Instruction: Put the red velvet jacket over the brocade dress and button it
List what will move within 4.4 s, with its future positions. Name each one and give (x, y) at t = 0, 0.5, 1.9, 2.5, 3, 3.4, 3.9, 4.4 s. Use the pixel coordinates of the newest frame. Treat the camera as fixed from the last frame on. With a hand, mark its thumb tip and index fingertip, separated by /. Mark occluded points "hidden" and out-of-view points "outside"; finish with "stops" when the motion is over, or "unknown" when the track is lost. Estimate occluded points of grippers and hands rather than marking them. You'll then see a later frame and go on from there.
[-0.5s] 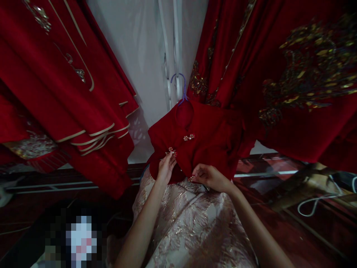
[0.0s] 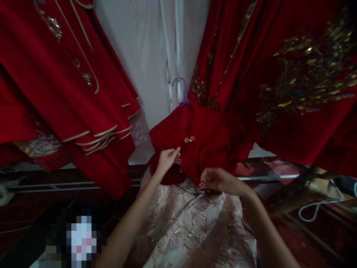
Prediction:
red velvet jacket: (195, 144) (198, 146) (187, 127) (159, 165) stops
pale pink brocade dress: (194, 225) (194, 225) (194, 225) (190, 211) (189, 207) (193, 208) stops
left hand: (181, 149)/(181, 153) (193, 141)/(193, 141) (154, 132)/(156, 135) (162, 133)/(162, 130) (154, 144)/(153, 147) (185, 144)/(185, 145) (187, 147)/(189, 148) (196, 148)/(200, 148)

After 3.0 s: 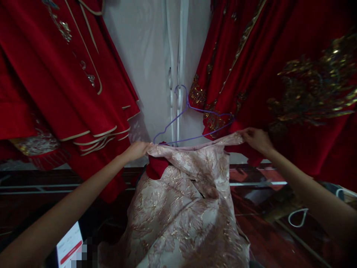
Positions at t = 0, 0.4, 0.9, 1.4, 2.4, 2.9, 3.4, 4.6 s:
red velvet jacket: (157, 167) (157, 167) (157, 167) (157, 167) (157, 167) (157, 167) (159, 165) (169, 138)
pale pink brocade dress: (187, 208) (192, 209) (193, 209) (195, 209) (186, 208) (188, 206) (193, 201) (189, 213)
left hand: (153, 146)/(152, 149) (184, 147)/(183, 149) (185, 151)/(187, 152) (195, 152)/(198, 152) (147, 143)/(149, 145) (160, 128)/(165, 132) (163, 152)/(163, 151) (168, 125)/(168, 128)
right hand: (241, 131)/(241, 133) (240, 134)/(239, 133) (242, 127)/(241, 128) (225, 119)/(223, 120) (219, 117)/(220, 118) (220, 117)/(222, 120) (219, 118)/(223, 121) (189, 134)/(190, 139)

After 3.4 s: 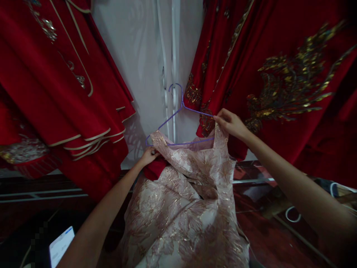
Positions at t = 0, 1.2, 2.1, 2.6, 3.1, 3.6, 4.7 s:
red velvet jacket: (155, 167) (162, 140) (178, 130) (181, 133) (181, 131) (184, 131) (189, 144)
pale pink brocade dress: (187, 207) (183, 222) stops
left hand: (159, 154)/(159, 152) (163, 126)/(163, 129) (160, 128)/(157, 129) (164, 135)/(165, 129) (146, 143)/(150, 138) (155, 151)/(157, 142) (185, 151)/(180, 148)
right hand: (215, 117)/(218, 120) (184, 134)/(186, 139) (210, 120)/(208, 114) (239, 133)/(238, 122) (244, 137)/(234, 124) (228, 152)/(215, 132) (193, 150)/(191, 145)

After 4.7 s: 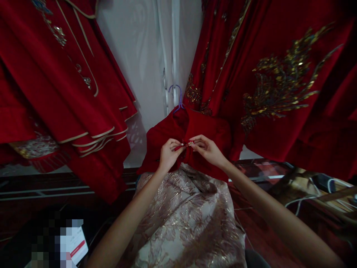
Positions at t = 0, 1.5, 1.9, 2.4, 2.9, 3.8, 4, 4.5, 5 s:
left hand: (185, 147)/(181, 144) (190, 149)/(190, 150) (188, 153)/(189, 152) (211, 170)/(207, 156) (207, 161)/(205, 167) (195, 167)/(195, 164) (187, 162)/(187, 162) (171, 155)/(167, 153) (173, 155)/(173, 152)
right hand: (192, 146)/(190, 141) (192, 145)/(193, 136) (195, 159)/(199, 145) (210, 139)/(208, 136) (223, 156)/(223, 153) (198, 166)/(196, 160) (198, 166)/(197, 161) (198, 162)/(198, 159) (177, 153)/(177, 152)

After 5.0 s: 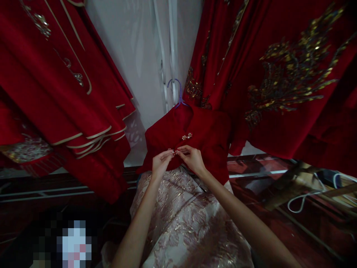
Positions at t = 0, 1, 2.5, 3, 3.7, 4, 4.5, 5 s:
left hand: (173, 154)/(173, 151) (169, 167)/(167, 160) (184, 173)/(184, 170) (185, 171)/(182, 169) (185, 173)/(183, 169) (185, 174)/(184, 170) (185, 176)/(183, 171) (185, 176)/(183, 174)
right hand: (178, 152)/(177, 150) (196, 159)/(192, 158) (188, 170)/(190, 169) (188, 169)/(190, 169) (188, 168)/(189, 168) (188, 169)/(190, 169) (193, 169)/(194, 163) (194, 167)/(193, 167)

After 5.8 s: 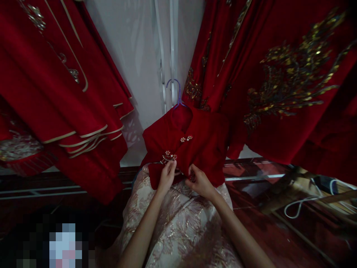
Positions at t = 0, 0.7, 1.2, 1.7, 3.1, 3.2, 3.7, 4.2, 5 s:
red velvet jacket: (186, 144) (186, 144) (191, 146) (189, 147) (182, 124) (183, 125) (153, 168) stops
pale pink brocade dress: (184, 226) (184, 226) (184, 226) (184, 226) (184, 226) (184, 226) (184, 206) (184, 208) (185, 215)
left hand: (178, 166)/(181, 170) (176, 155)/(177, 156) (190, 142)/(189, 139) (191, 142)/(187, 140) unknown
right hand: (189, 181)/(189, 176) (192, 185)/(193, 180) (207, 193)/(206, 187) (201, 195)/(203, 187) (214, 110)/(217, 120) (213, 113)/(217, 124) (218, 118)/(216, 119) (238, 135)/(237, 135) (222, 124)/(220, 123)

